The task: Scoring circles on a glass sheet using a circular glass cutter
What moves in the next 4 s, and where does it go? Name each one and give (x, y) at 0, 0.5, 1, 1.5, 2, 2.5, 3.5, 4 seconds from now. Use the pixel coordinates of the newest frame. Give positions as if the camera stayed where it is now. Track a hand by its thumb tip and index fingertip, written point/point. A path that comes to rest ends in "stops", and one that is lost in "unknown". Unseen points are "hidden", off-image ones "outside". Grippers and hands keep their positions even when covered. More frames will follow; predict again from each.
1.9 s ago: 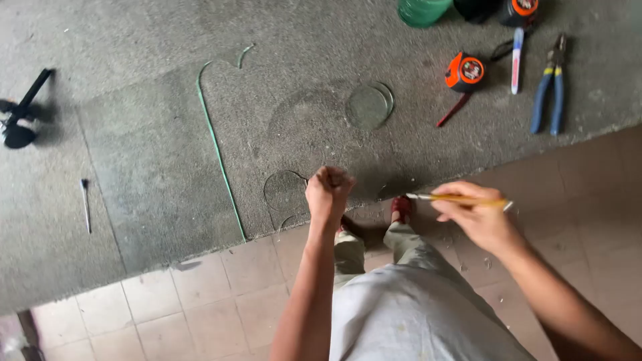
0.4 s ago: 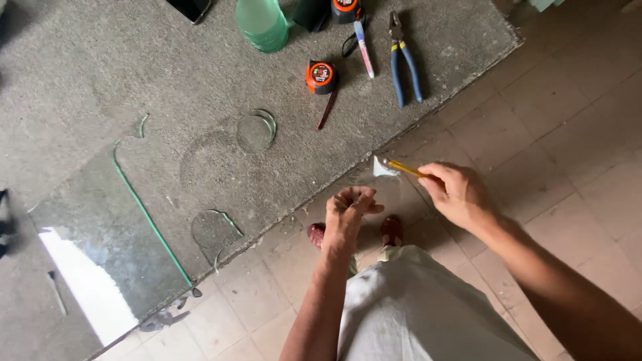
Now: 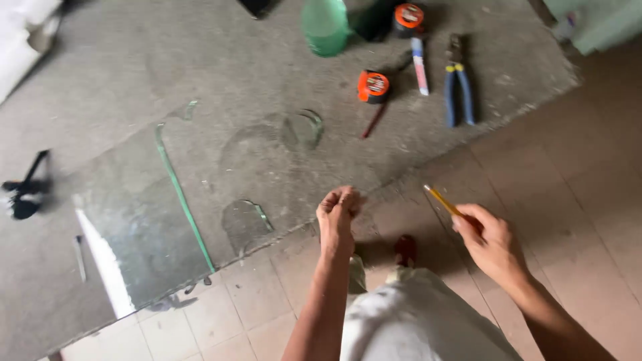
yellow-handled glass cutter: (448, 206) (395, 226) (335, 222) (371, 200) (395, 201) (516, 208) (362, 182) (336, 193)
small clear glass piece: (361, 189) (296, 133) stops
small clear glass piece: (246, 225) (246, 225) (248, 216) (248, 223) (338, 186) (465, 166) (294, 192) (291, 197)
left hand: (353, 189)/(355, 191) (273, 165)/(255, 158) (245, 214)/(222, 203) (234, 235)/(234, 240) (334, 197)/(332, 208) (464, 173)/(453, 182) (280, 206)/(262, 212) (286, 207)/(263, 215)
right hand: (458, 220)/(456, 212) (389, 241)/(392, 238) (334, 236)/(336, 231) (362, 215)/(356, 227) (406, 212)/(406, 216) (518, 226)/(516, 226) (340, 187)/(337, 184) (315, 194)/(315, 193)

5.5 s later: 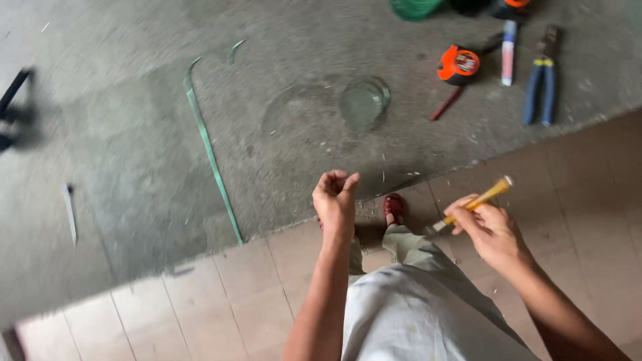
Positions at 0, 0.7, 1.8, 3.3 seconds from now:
yellow-handled glass cutter: (471, 206) (540, 246) (482, 190) (416, 61)
blue-handled pliers: (543, 76) (543, 76) (543, 76) (405, 237)
small clear glass piece: (363, 172) (509, 192) (442, 206) (373, 175)
left hand: (357, 175)/(346, 178) (495, 195)/(485, 197) (434, 206)/(417, 197) (375, 176)/(355, 144)
right hand: (456, 211)/(447, 218) (555, 259)/(544, 263) (502, 209)/(497, 190) (407, 260)/(401, 250)

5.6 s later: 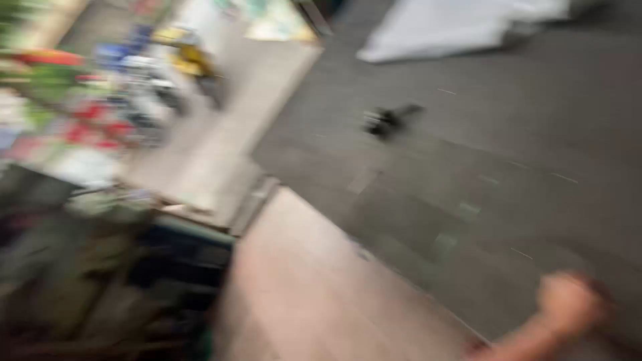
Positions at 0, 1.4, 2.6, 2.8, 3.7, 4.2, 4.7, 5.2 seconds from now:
large glass sheet with scalloped edge: (426, 206) (426, 206) (426, 206) (426, 206) (426, 206) (426, 206) (374, 181) (398, 200)
small stack of glass discs: hidden (598, 288) (601, 293) (615, 305) outside outside hidden hidden
left hand: (545, 279)/(535, 287) (576, 280)/(562, 269) (562, 270)/(563, 276) (574, 257)/(603, 280) (585, 283)/(585, 282) (394, 210)/(385, 206) (368, 176)/(339, 167) (386, 187)/(358, 180)
right hand: (630, 352)/outside (589, 320)/(612, 271) (590, 317)/(608, 271) (601, 327)/(622, 269) outside outside (429, 231)/(436, 228) (453, 227)/(463, 223)

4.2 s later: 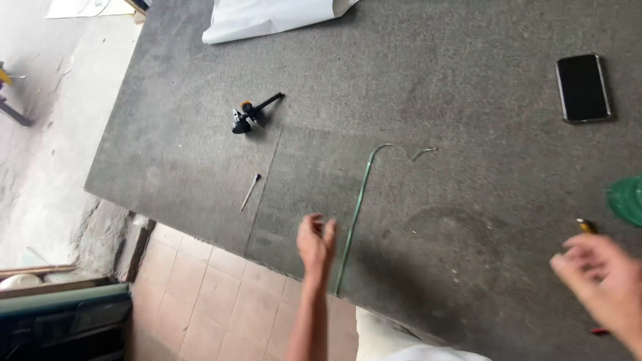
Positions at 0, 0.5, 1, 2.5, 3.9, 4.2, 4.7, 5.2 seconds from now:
circular glass cutter with suction cup: (248, 114) (248, 114) (248, 114) (395, 172) (383, 187) (391, 176) (395, 153) (392, 153)
large glass sheet with scalloped edge: (311, 206) (315, 200) (341, 213) stops
left hand: (333, 221)/(322, 217) (296, 183)/(263, 179) (318, 191)/(287, 189) (379, 177)/(384, 152) (387, 156)/(383, 145) (392, 155)/(388, 143) (382, 163)/(384, 147) (382, 161)/(378, 145)
right hand: (558, 261)/(569, 244) (372, 236)/(378, 229) (393, 225)/(401, 217) (437, 162)/(434, 173) (438, 187)/(438, 187) (446, 190)/(450, 184) (426, 121)/(427, 111) (413, 116)/(412, 108)

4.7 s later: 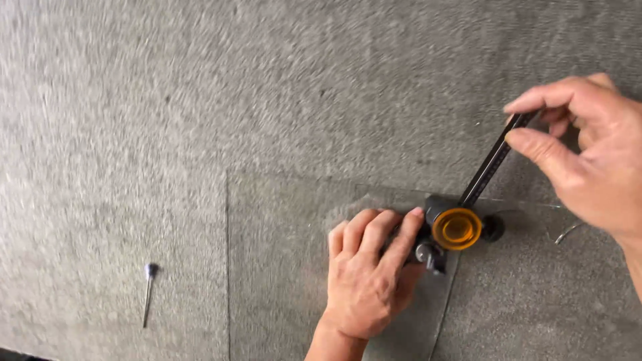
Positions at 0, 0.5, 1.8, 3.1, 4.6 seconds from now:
circular glass cutter with suction cup: (446, 229) (432, 237) (470, 258) (449, 261) (409, 250)
left hand: (424, 262)/(419, 215) (434, 276)/(412, 220) (423, 263)/(423, 211) (437, 268)/(429, 216) (395, 236)/(378, 231)
right hand: (511, 137)/(515, 111) (476, 121)/(477, 99) (547, 293)/(545, 287) (435, 231)/(473, 255) (504, 332)/(502, 328)

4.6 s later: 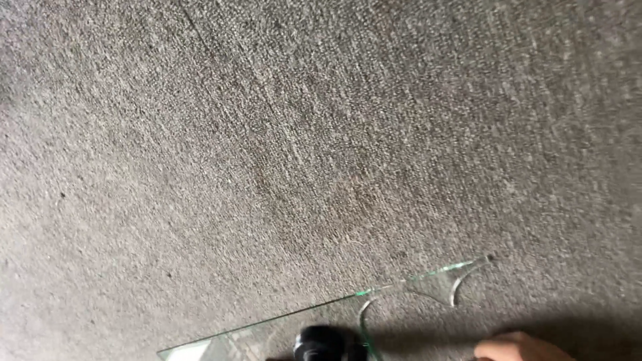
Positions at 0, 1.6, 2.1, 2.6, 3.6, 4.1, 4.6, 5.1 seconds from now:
circular glass cutter with suction cup: (329, 346) (314, 318) stops
left hand: (311, 338)/(297, 339) outside unknown

